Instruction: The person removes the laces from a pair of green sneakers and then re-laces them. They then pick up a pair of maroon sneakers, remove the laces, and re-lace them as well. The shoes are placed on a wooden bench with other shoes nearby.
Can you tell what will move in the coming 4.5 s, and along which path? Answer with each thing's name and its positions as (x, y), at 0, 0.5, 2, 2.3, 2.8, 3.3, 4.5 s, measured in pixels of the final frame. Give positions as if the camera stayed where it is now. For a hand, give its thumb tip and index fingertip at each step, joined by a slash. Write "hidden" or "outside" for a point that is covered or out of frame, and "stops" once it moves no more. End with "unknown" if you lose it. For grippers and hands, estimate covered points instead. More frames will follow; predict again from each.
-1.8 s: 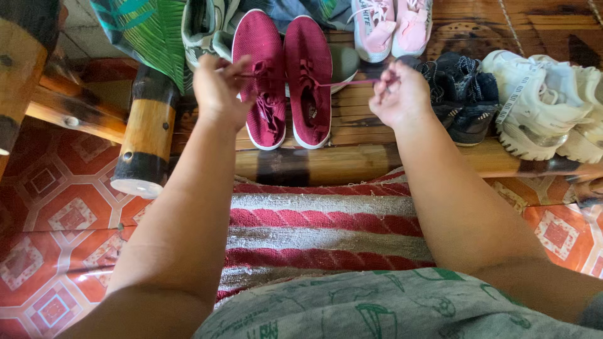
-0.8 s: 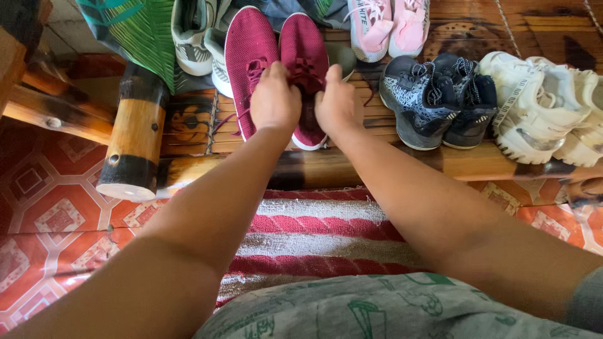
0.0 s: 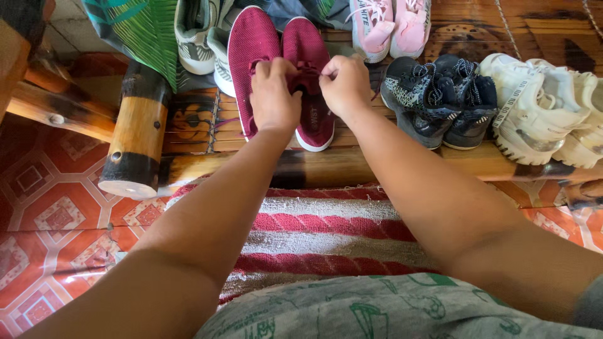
maroon shoelace: (307, 72) (313, 55) (308, 39) (302, 58) (302, 74) stops
left hand: (300, 95)/(292, 75) (313, 58)/(302, 57) (305, 42)/(306, 33) (284, 39)/(283, 48) (301, 81)/(293, 80) stops
right hand: (321, 76)/(326, 76) (317, 50)/(315, 48) (312, 40)/(310, 41) (320, 45)/(305, 26) (307, 74)/(306, 73) (309, 72)/(306, 67) (305, 78)/(302, 71)

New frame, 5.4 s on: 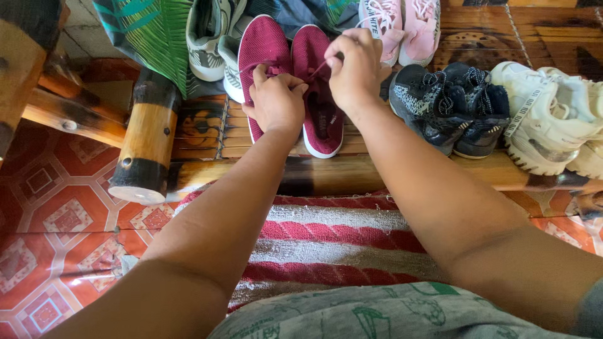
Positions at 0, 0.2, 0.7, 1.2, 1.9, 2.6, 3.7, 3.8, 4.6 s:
left hand: (306, 91)/(302, 88) (306, 91)/(302, 87) (304, 91)/(301, 87) (304, 91)/(300, 87) (303, 90)/(300, 88) (304, 95)/(301, 91) (314, 79)/(319, 79) (311, 73)/(316, 71) (318, 67)/(320, 62)
right hand: (326, 58)/(326, 54) (318, 77)/(313, 66) (333, 61)/(329, 53) (330, 68)/(327, 69) (335, 67)/(333, 64) (358, 66)/(351, 56) (332, 82)/(331, 82) (334, 81)/(334, 79) (334, 79)/(334, 78)

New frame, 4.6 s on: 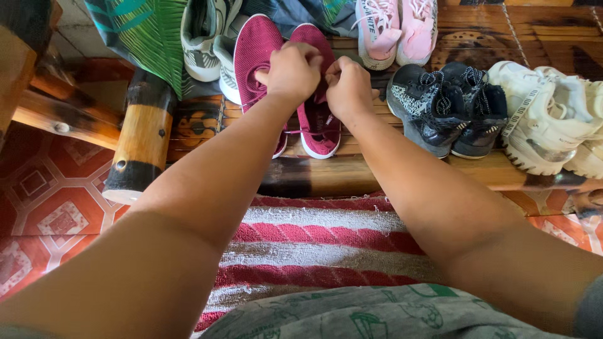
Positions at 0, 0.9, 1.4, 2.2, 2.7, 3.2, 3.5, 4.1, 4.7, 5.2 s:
maroon shoelace: (321, 73) (320, 79) (322, 79) (321, 74) (323, 78) (326, 75) (320, 74) (314, 70) (312, 56) (316, 64)
left hand: (314, 65)/(315, 59) (307, 74)/(312, 73) (316, 78)/(319, 75) (313, 62)/(311, 63) (316, 77)/(315, 76) (328, 69)/(322, 60) (307, 58)/(307, 57) (300, 78)/(291, 69) (304, 96)/(306, 76) (299, 99)/(304, 74)
right hand: (329, 78)/(330, 76) (329, 79)/(329, 79) (328, 76)/(328, 75) (332, 77)/(332, 76) (329, 77)/(330, 77) (332, 75)/(332, 74) (332, 74)/(332, 74) (323, 63)/(322, 59) (320, 36)/(323, 35) (313, 36)/(319, 35)

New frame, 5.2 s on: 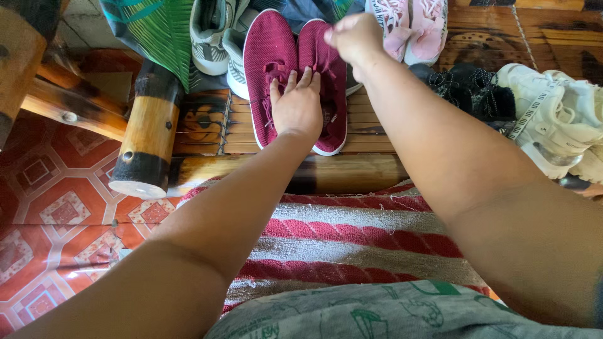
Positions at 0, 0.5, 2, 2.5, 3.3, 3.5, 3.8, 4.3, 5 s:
maroon shoelace: (326, 61) (322, 65) (316, 48) (315, 52) (325, 51) (325, 47) (325, 55) (326, 55) (334, 61)
left hand: (309, 95)/(314, 71) (310, 96)/(314, 71) (310, 108)/(314, 74) (309, 109)/(315, 73) stops
right hand: (325, 34)/(331, 33) (324, 60)/(327, 59) (342, 30)/(339, 30) (328, 42)/(333, 43) (340, 26)/(342, 30) (345, 30)/(345, 25) (326, 56)/(330, 57) (328, 53)/(333, 54) (335, 51)/(338, 55)

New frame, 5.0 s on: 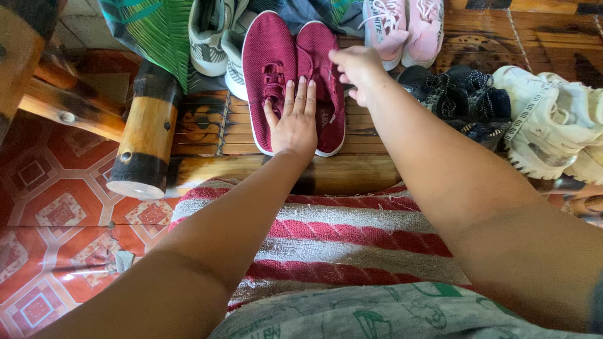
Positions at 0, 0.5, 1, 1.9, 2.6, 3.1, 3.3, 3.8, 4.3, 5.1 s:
maroon sneaker: (324, 88) (319, 91) (323, 88) (313, 78) stops
maroon shoelace: (331, 66) (330, 63) (311, 44) (306, 89) (313, 87) (304, 85) (301, 86) (310, 81) (303, 83) (301, 78)
left hand: (303, 118)/(311, 82) (312, 118)/(304, 78) (304, 57)/(301, 51) (288, 84)/(294, 80) (321, 91)/(320, 96) (298, 70)/(310, 83) (299, 72)/(306, 84) (316, 88)/(320, 104) (303, 78)/(309, 89) (298, 85)/(310, 92)
right hand: (332, 55)/(334, 59) (341, 44)/(345, 38) (310, 27)/(316, 28) (316, 80)/(314, 83) (310, 72)/(310, 83) (303, 96)/(300, 103) (305, 89)/(308, 107) (315, 72)/(314, 81) (307, 92)/(304, 105) (323, 84)/(320, 99)

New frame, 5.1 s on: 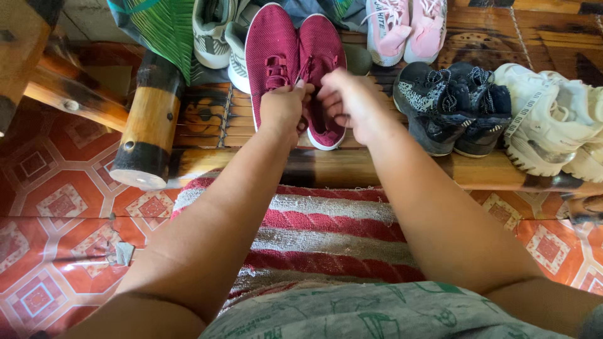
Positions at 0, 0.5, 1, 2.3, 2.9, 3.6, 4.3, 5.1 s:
maroon sneaker: (272, 71) (272, 71) (272, 71) (272, 71) (272, 71) (281, 73) (280, 80) (275, 84)
maroon shoelace: (306, 75) (318, 77) (329, 80) (360, 92) (375, 132) (382, 109) stops
maroon shoelace: (275, 73) (275, 73) (275, 73) (275, 73) (275, 73) (263, 93) (266, 92) (236, 94)
left hand: (303, 82)/(314, 90) (318, 92)/(326, 102) (325, 87)/(331, 91) (268, 109)/(272, 111) (263, 105)/(263, 102) (288, 110)/(283, 111) (285, 96)/(287, 94) (279, 92)/(256, 76)
right hand: (328, 81)/(324, 97) (322, 67)/(326, 75) (339, 35)/(334, 39) (383, 63)/(375, 75) (375, 96)/(378, 96) (290, 97)/(294, 104) (295, 94)/(295, 96) (287, 85)/(280, 80)

